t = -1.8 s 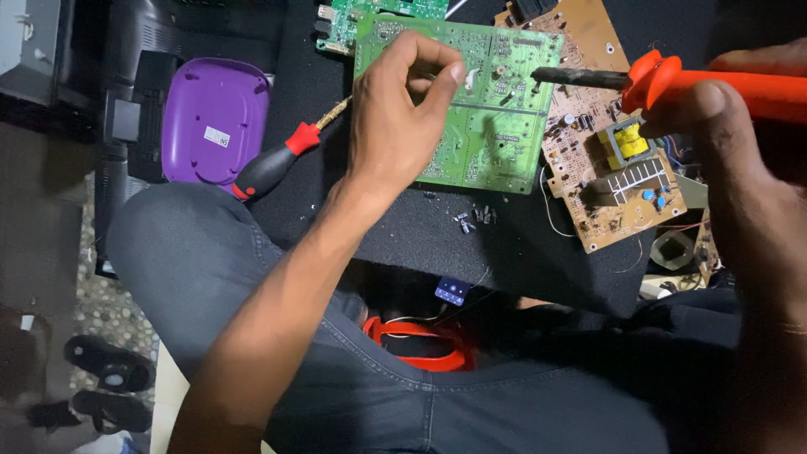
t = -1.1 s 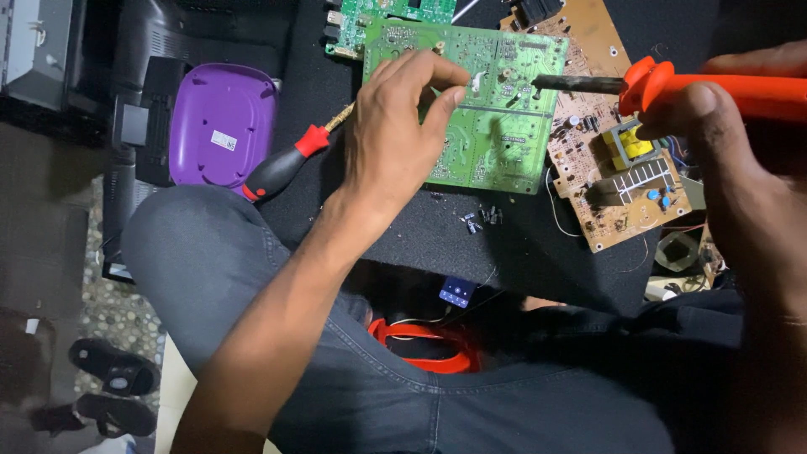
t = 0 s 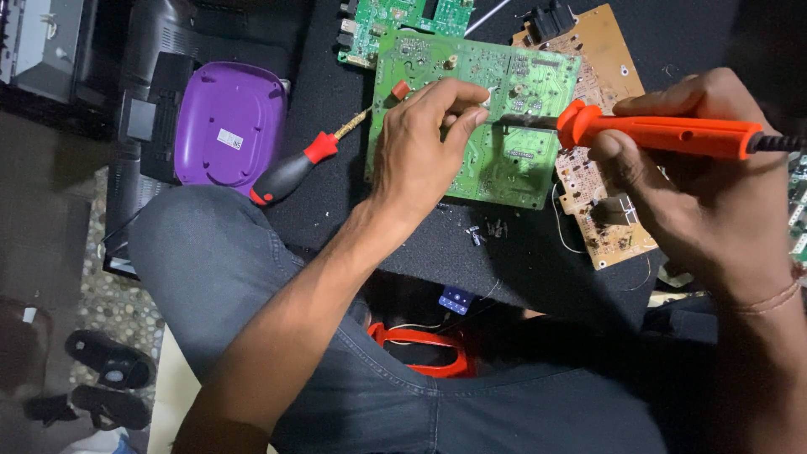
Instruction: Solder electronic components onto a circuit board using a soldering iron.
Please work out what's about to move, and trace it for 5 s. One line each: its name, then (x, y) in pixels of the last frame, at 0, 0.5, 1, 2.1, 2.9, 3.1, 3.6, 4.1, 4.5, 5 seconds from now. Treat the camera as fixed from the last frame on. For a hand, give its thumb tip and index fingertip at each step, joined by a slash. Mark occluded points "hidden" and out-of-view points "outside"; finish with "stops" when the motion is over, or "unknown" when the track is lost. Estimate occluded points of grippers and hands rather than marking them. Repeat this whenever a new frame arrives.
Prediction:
orange soldering iron: (630, 131) (637, 135) (683, 155) (662, 167) (733, 137) (719, 145) (611, 141) (575, 144) (563, 145) (563, 148)
left hand: (481, 117)/(483, 100) (481, 111)/(480, 105) (481, 110)/(478, 107) (469, 94)/(470, 81) (392, 96)/(395, 91) (388, 93)/(389, 84) (378, 87)/(377, 80) (426, 131)/(430, 127) (433, 142)/(438, 130) (433, 136)/(434, 128)
right hand: (602, 134)/(642, 123) (606, 140)/(641, 123) (650, 162)/(697, 125) (634, 175)/(669, 152) (706, 136)/(752, 119) (689, 142)/(723, 124) (581, 157)/(609, 133) (552, 161)/(572, 134) (539, 162)/(559, 141) (540, 166)/(565, 144)

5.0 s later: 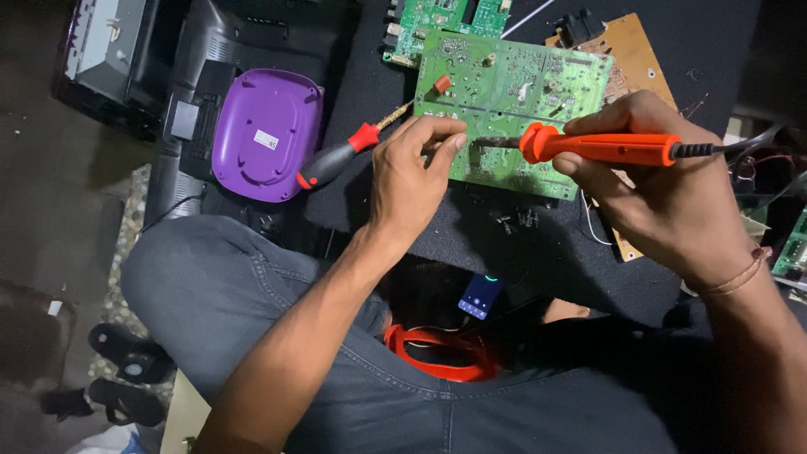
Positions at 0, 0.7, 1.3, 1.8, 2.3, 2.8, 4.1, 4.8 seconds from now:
orange soldering iron: (580, 146) (574, 153) (578, 152) (583, 145) (588, 146) (580, 151) (580, 145) (601, 132)
right hand: (560, 162)/(582, 144) (558, 166)/(579, 149) (556, 162)/(587, 151) (561, 154)/(586, 141) (568, 157)/(591, 141) (555, 162)/(588, 148) (554, 154)/(590, 143) (578, 137)/(613, 129)

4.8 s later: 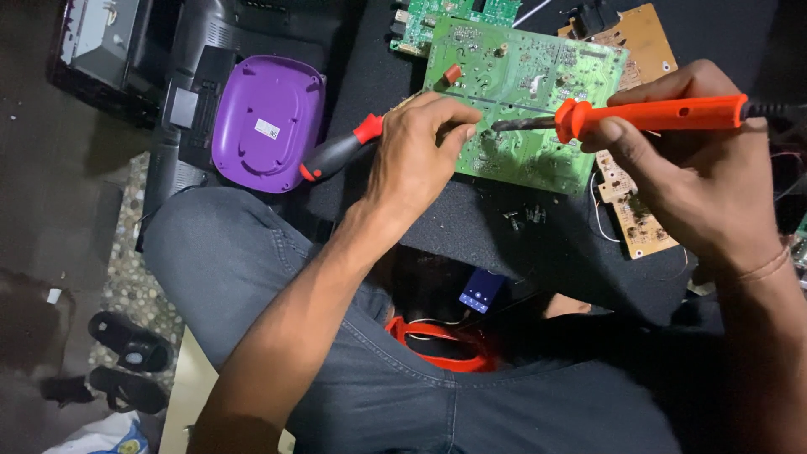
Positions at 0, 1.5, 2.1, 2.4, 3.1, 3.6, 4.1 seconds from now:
orange soldering iron: (620, 117) (645, 111) (638, 114) (642, 114) (641, 114) (642, 113) (659, 108)
right hand: (596, 122)/(632, 115) (619, 118)/(647, 99) (611, 119)/(645, 107) (616, 121)/(646, 103) (616, 121)/(644, 103) (616, 123)/(650, 107) (632, 121)/(660, 102)

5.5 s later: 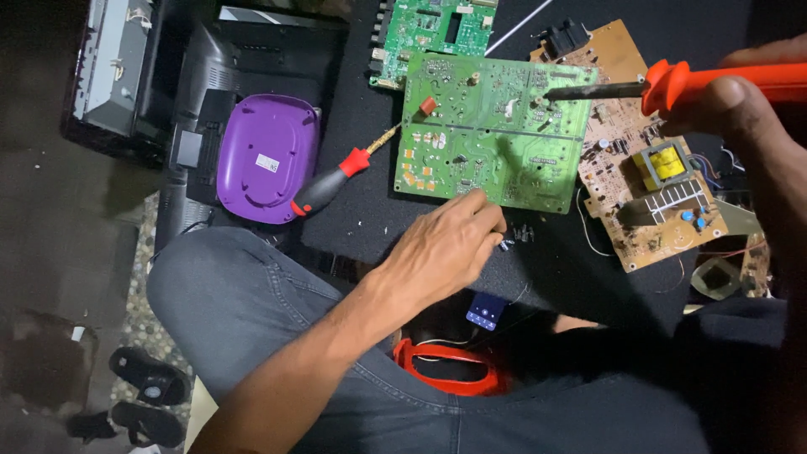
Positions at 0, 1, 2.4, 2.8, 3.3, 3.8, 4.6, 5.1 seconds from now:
orange soldering iron: (706, 87) (660, 108) (643, 112) (680, 104) (669, 154) (626, 186) (617, 197) (563, 212)
large light-green circuit board: (494, 131) (494, 131) (494, 131) (503, 129) stops
left hand: (497, 237)/(493, 235) (419, 137)/(416, 132) (401, 154)/(397, 153) (423, 160)/(416, 162) (446, 175)/(438, 178) (438, 175)/(428, 175) (433, 206)/(428, 203) (430, 187)/(431, 182)
right hand: (717, 91)/(713, 65) (674, 114)/(635, 116) (638, 121)/(658, 92) (699, 111)/(684, 95) (674, 168)/(692, 129) (613, 200)/(632, 177) (600, 209)/(621, 184) (543, 227)/(553, 203)

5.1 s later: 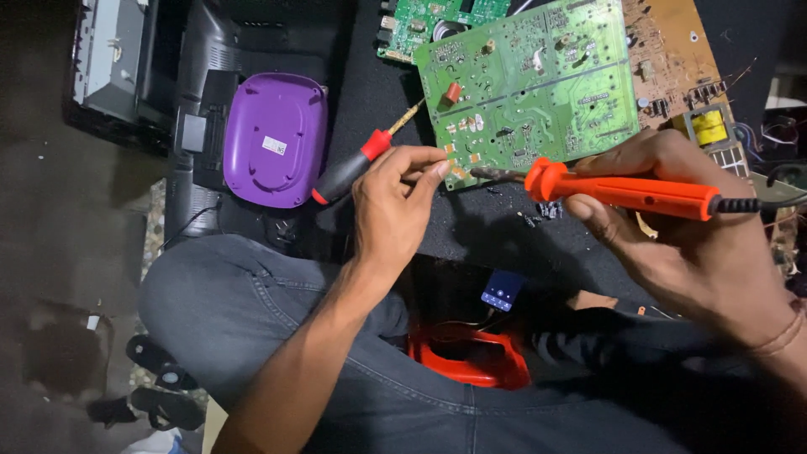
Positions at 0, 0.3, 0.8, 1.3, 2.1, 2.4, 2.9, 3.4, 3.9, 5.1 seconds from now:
orange soldering iron: (595, 189) (588, 184) (579, 187) (574, 189) (575, 189) (577, 189) (569, 190) stops
right hand: (573, 207)/(583, 180) (567, 198)/(588, 175) (564, 201)/(573, 180) (560, 204)/(574, 183) (558, 204)/(577, 184) (559, 204)/(576, 182) (555, 204)/(576, 185) (549, 205)/(579, 183) (542, 208)/(560, 183) (547, 208)/(572, 186)

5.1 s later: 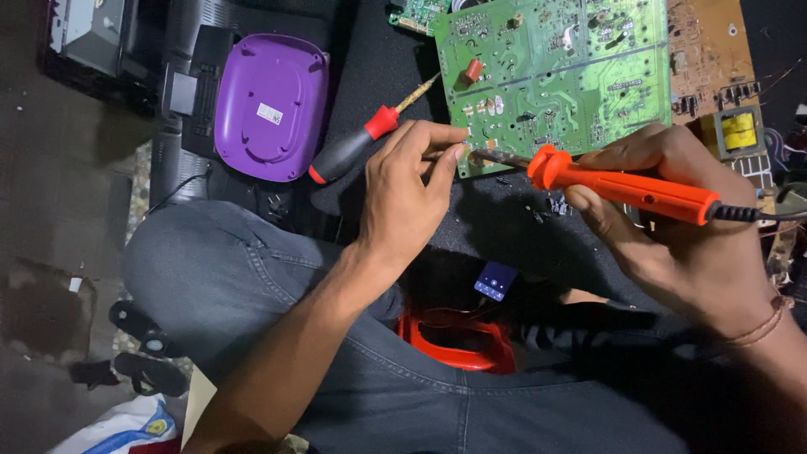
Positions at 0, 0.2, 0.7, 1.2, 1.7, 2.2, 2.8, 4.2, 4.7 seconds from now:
orange soldering iron: (594, 182) (587, 190) (572, 193) (575, 176) (561, 190) (556, 204) (564, 190) (583, 187) (576, 192)
right hand: (574, 198)/(603, 176) (568, 203)/(590, 176) (551, 203)/(587, 190) (550, 186)/(586, 172) (540, 202)/(570, 182) (549, 218)/(548, 191) (543, 203)/(579, 182) (564, 203)/(586, 176) (553, 204)/(575, 178)

